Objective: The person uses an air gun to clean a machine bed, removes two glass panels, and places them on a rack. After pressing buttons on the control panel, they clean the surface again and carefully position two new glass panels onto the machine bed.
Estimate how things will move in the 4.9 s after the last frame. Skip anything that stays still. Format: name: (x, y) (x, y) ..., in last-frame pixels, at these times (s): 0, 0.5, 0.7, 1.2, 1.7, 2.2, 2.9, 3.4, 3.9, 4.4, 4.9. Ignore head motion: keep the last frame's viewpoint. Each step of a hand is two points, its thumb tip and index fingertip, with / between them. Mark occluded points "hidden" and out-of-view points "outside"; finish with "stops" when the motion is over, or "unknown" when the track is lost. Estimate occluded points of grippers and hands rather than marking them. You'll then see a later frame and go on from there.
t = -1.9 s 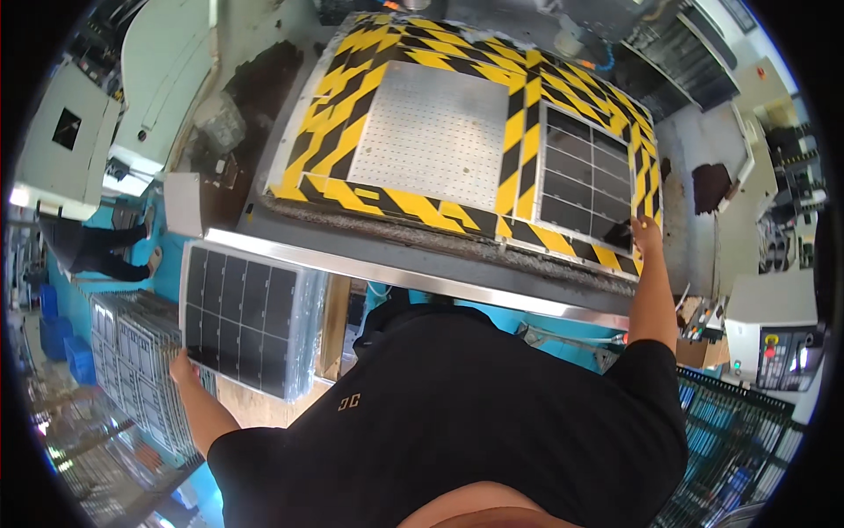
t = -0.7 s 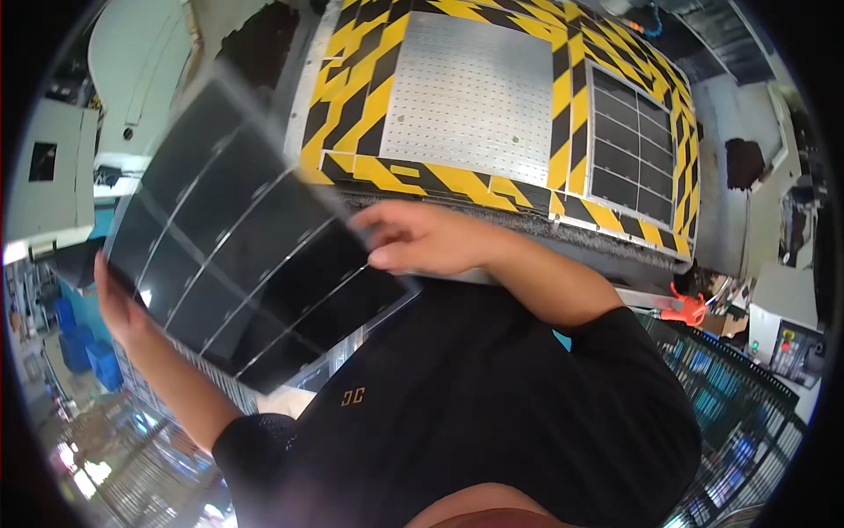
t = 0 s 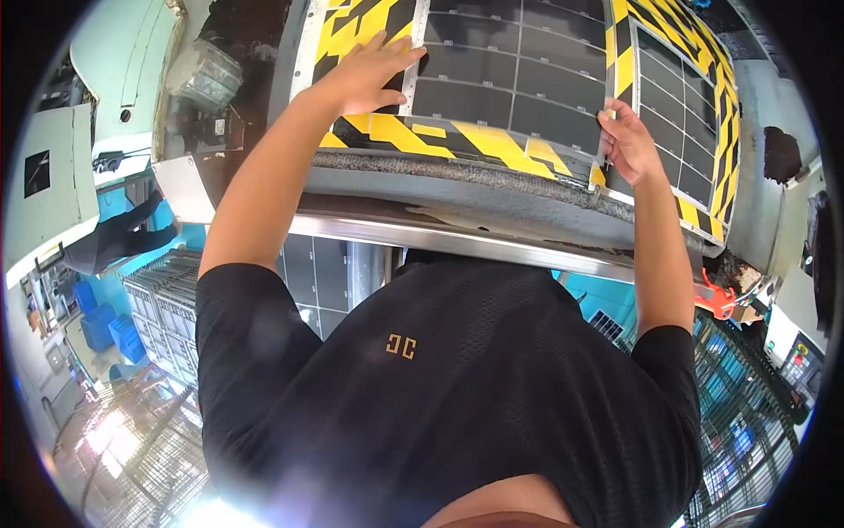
black gridded glass panel: (517, 57) (513, 55) (510, 54) (515, 56) (510, 55) (511, 54) (511, 22) (512, 36) (511, 35) (514, 39) (508, 45)
right hand: (603, 113)/(604, 102) (592, 109)/(596, 102) (591, 108)/(595, 101) (592, 109)/(596, 102) (590, 108)/(594, 102) (591, 107)/(595, 101) (593, 109)/(595, 100) (591, 112)/(594, 99) (590, 112)/(594, 98) (595, 111)/(598, 102) (569, 113)/(598, 78)

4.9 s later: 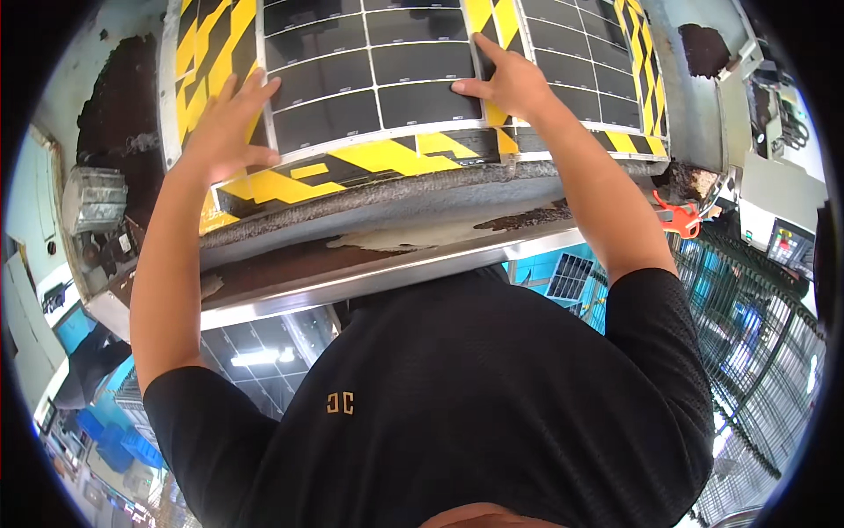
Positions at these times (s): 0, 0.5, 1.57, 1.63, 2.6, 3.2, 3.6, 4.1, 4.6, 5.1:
left hand: (258, 156)/(276, 80) (261, 159)/(275, 82) (266, 142)/(281, 80) (268, 142)/(281, 81) (269, 142)/(284, 79) (270, 148)/(281, 83) (275, 114)/(274, 88) (508, 93)/(520, 56) (513, 97)/(521, 57) unknown
right hand: (458, 86)/(481, 37) (455, 92)/(477, 39) (460, 89)/(480, 39) (461, 89)/(481, 39) (462, 90)/(484, 39) (464, 93)/(483, 40) (482, 87)/(510, 35) (735, 120)/(726, 101) (651, 92)/(640, 88) (629, 97)/(633, 95)

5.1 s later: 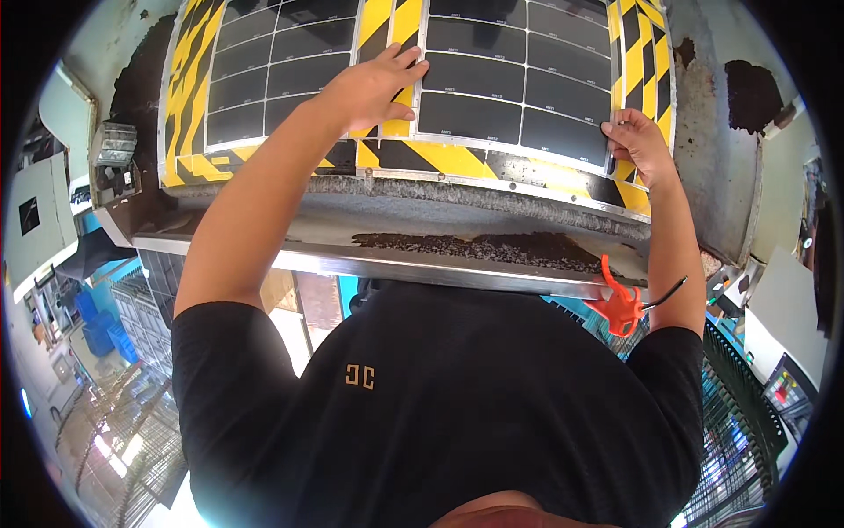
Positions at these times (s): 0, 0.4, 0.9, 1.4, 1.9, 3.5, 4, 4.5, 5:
right hand: (604, 124)/(615, 124) (603, 122)/(613, 126) (604, 123)/(614, 126) (604, 124)/(613, 127) (603, 124)/(614, 128) (589, 132)/(615, 91) (596, 135)/(622, 93) (708, 223)/(744, 235) (693, 271)/(721, 285)

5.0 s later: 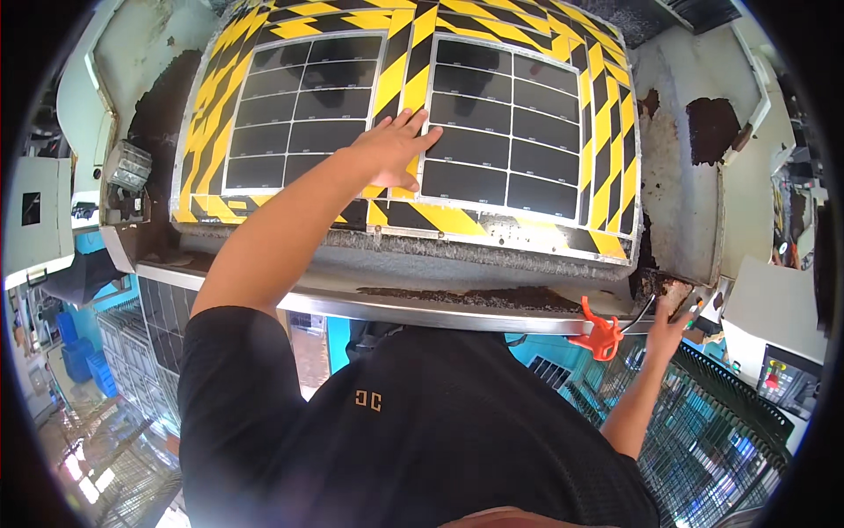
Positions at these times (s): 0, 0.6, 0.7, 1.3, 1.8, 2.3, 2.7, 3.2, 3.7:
orange air gun: (600, 337) (591, 184) (538, 285) (548, 298) (574, 346) hidden hidden hidden hidden
left hand: (409, 184)/(437, 128) (400, 174)/(415, 116) (292, 128)/(282, 106) (333, 408)/(340, 386) (387, 473)/(390, 473) (384, 512)/(387, 505) outside outside outside
right hand: (666, 299)/(695, 306) (574, 207)/(591, 195) (533, 304)/(540, 265) (539, 278)/(542, 253) (432, 391)/(440, 385) (379, 455)/(385, 452) (338, 510)/(337, 507) outside outside

